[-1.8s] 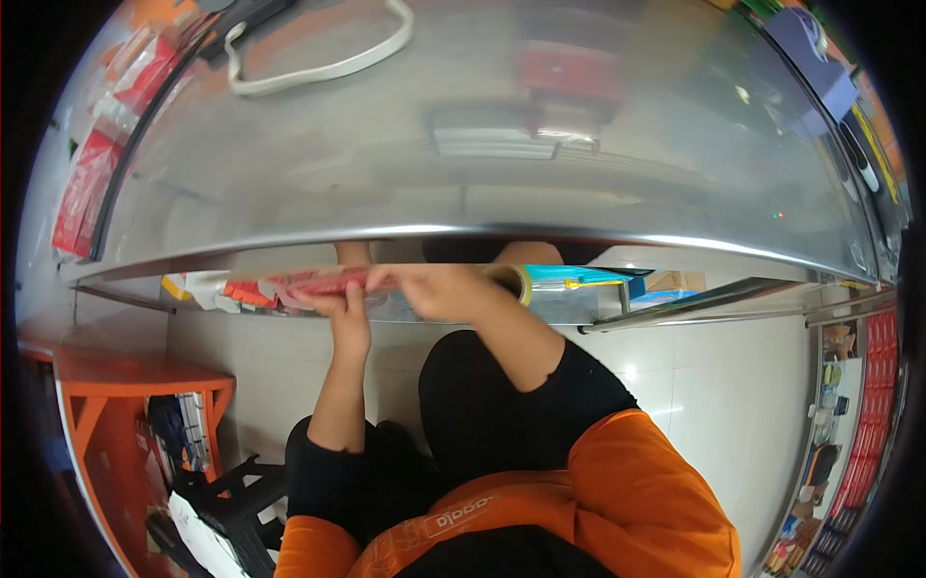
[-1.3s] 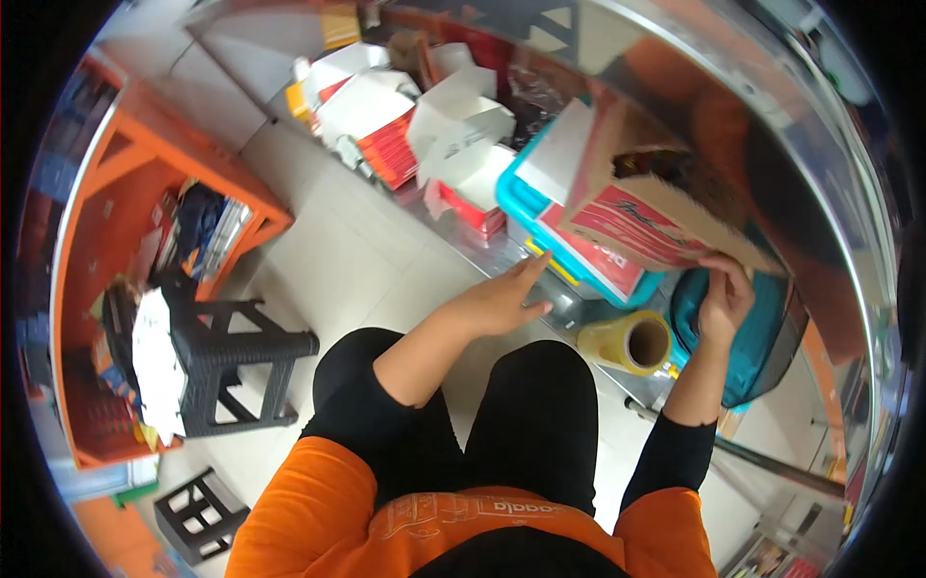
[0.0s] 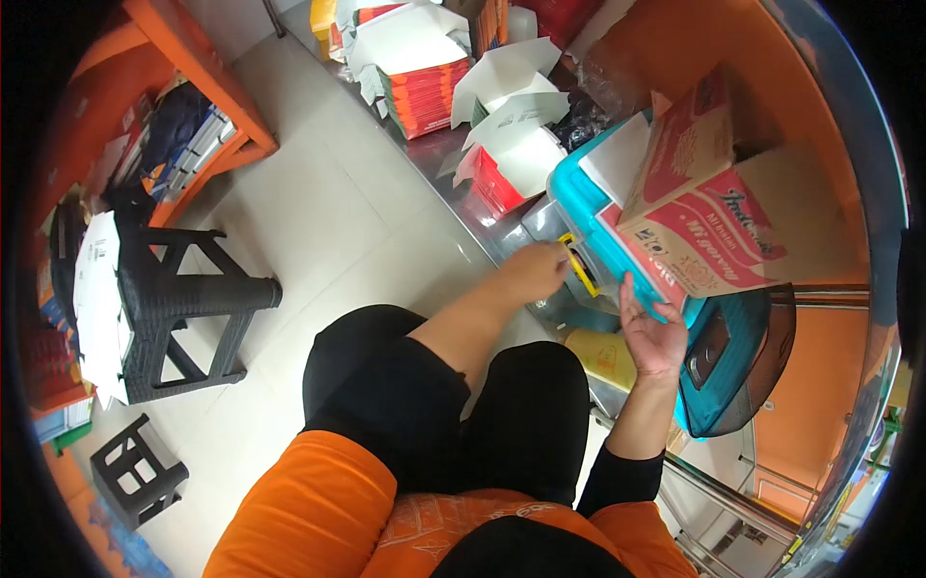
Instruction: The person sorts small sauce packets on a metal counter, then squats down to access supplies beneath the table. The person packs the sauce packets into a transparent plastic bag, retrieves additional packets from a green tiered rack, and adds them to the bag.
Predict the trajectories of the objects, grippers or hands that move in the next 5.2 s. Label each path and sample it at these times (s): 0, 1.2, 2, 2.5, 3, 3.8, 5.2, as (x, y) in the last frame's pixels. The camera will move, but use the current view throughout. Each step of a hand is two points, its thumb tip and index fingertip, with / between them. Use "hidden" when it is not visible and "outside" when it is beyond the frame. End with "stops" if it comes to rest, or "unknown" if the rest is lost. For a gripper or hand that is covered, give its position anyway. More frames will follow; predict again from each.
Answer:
brown and red cardboard noodle box: (723, 202) (755, 225) (765, 254) (757, 245) (746, 244) hidden hidden
turquoise storage box lid: (600, 231) (655, 231) (662, 236) (664, 231) (621, 243) hidden hidden
transparent plastic bag: hidden hidden hidden (625, 314) (579, 390) hidden hidden
bunch of brown sauce packets: hidden hidden hidden (628, 306) (571, 397) hidden hidden
left hand: (571, 270)/(561, 257) (643, 211)/(669, 228) (648, 195)/(675, 224) (653, 191)/(684, 228) (649, 241)/(628, 249) outside unknown
right hand: (659, 306)/(646, 274) (635, 313)/(633, 297) (650, 255)/(667, 236) (641, 322)/(647, 316) (599, 405)/(603, 395) unknown

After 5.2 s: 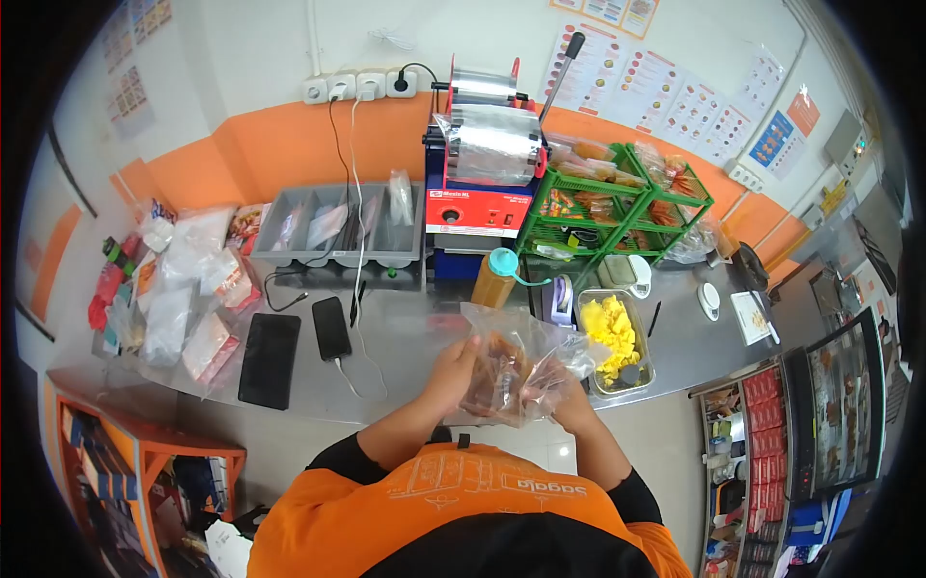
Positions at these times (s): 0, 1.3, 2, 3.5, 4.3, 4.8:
transparent plastic bag: (521, 364) (536, 319) (519, 360) (529, 348) stops
bunch of brown sauce packets: (506, 376) (513, 352) (480, 369) (477, 367) (460, 372) (471, 359)
left hand: (477, 340)/(488, 345) (444, 367)/(451, 366) (466, 404)/(429, 377) (460, 368)/(462, 366) (414, 376)/(426, 366) (446, 361)/(464, 352)
right hand: (520, 397)/(527, 371) (533, 365)/(507, 352) (502, 379)/(491, 354) (484, 358)/(484, 345) (502, 387)/(503, 374) (480, 348)/(491, 341)

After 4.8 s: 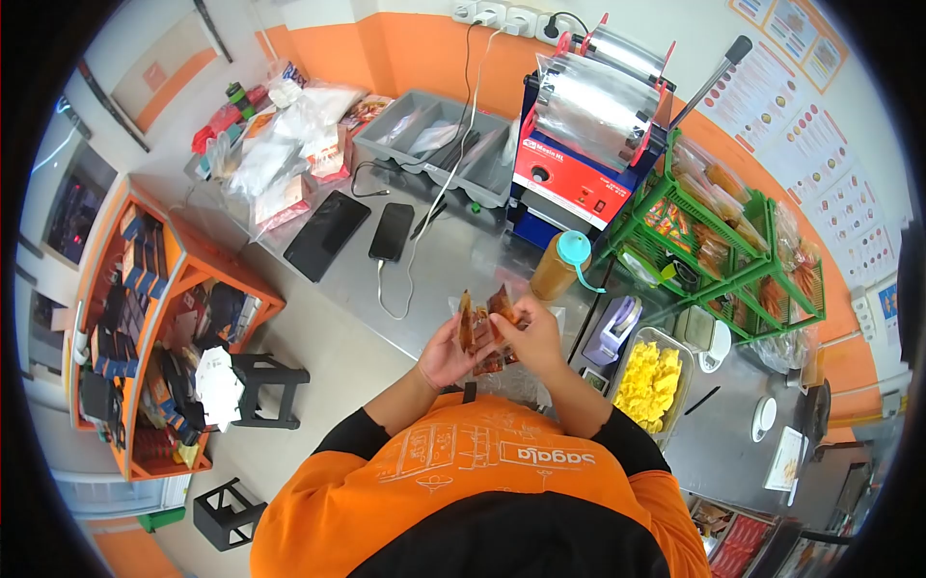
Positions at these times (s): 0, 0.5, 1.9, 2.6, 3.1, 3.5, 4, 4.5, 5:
bunch of brown sauce packets: (482, 325) (467, 323) (453, 332) (450, 332) (457, 332) (463, 333) (441, 333) (435, 334) (460, 338)
left hand: (458, 314)/(479, 314) (457, 319)/(471, 304) (426, 319)/(444, 314) (438, 316)/(460, 317) (438, 312)/(464, 315) (437, 311)/(464, 313) (437, 316)/(451, 313) (428, 320)/(442, 317) (445, 315)/(475, 318)
right hand: (496, 320)/(510, 319) (474, 330)/(471, 309) (485, 327)/(490, 317) (470, 338)/(478, 325) (475, 328)/(477, 329) (483, 327)/(486, 331) (489, 304)/(487, 306) (489, 323)/(497, 318) (470, 319)/(482, 319)

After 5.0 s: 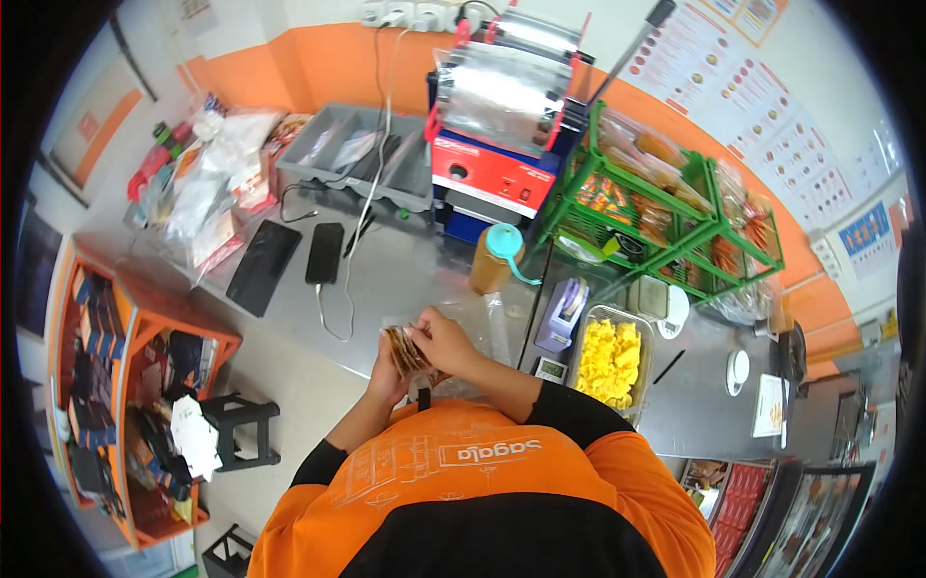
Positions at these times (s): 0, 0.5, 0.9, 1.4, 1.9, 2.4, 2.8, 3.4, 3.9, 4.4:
bunch of brown sauce packets: (405, 351) (407, 352) (395, 346) (380, 347) (398, 343) (391, 342) (395, 340) (421, 325) (486, 347) (748, 265)
left hand: (387, 330)/(417, 328) (394, 329)/(420, 330) (384, 333)/(405, 333) (374, 335)/(388, 331) (383, 329)/(414, 324) (380, 334)/(396, 325) (375, 329)/(402, 324) (396, 314)/(400, 306) (446, 335)/(456, 322) (402, 316)/(406, 318)
right hand: (410, 332)/(423, 329) (417, 322)/(425, 317) (431, 307)/(434, 309) (453, 340)/(462, 333) (415, 340)/(424, 332) (424, 312)/(430, 319) (439, 350)/(445, 347) (417, 338)/(429, 309) (491, 349)/(471, 332) (745, 271)/(741, 249)

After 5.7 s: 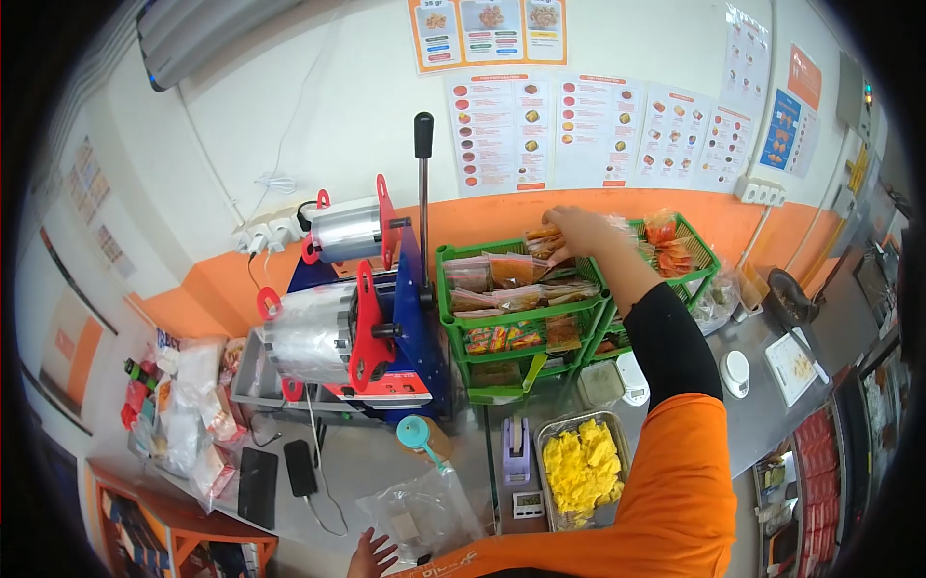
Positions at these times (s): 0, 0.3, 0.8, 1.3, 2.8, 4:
transparent plastic bag: (422, 513) (422, 513) (422, 513) (422, 513) (423, 517) (439, 552)
left hand: (359, 532)/(368, 528) (363, 537)/(371, 532) (358, 538)/(363, 534) (367, 536)/(368, 532) (393, 541)/(374, 531) (429, 553)/(448, 550)
right hand: (555, 262)/(548, 223) (543, 267)/(547, 224) (572, 288)/(572, 265) (570, 266)/(565, 253) (647, 446)/(660, 423) (449, 561)/(458, 535)

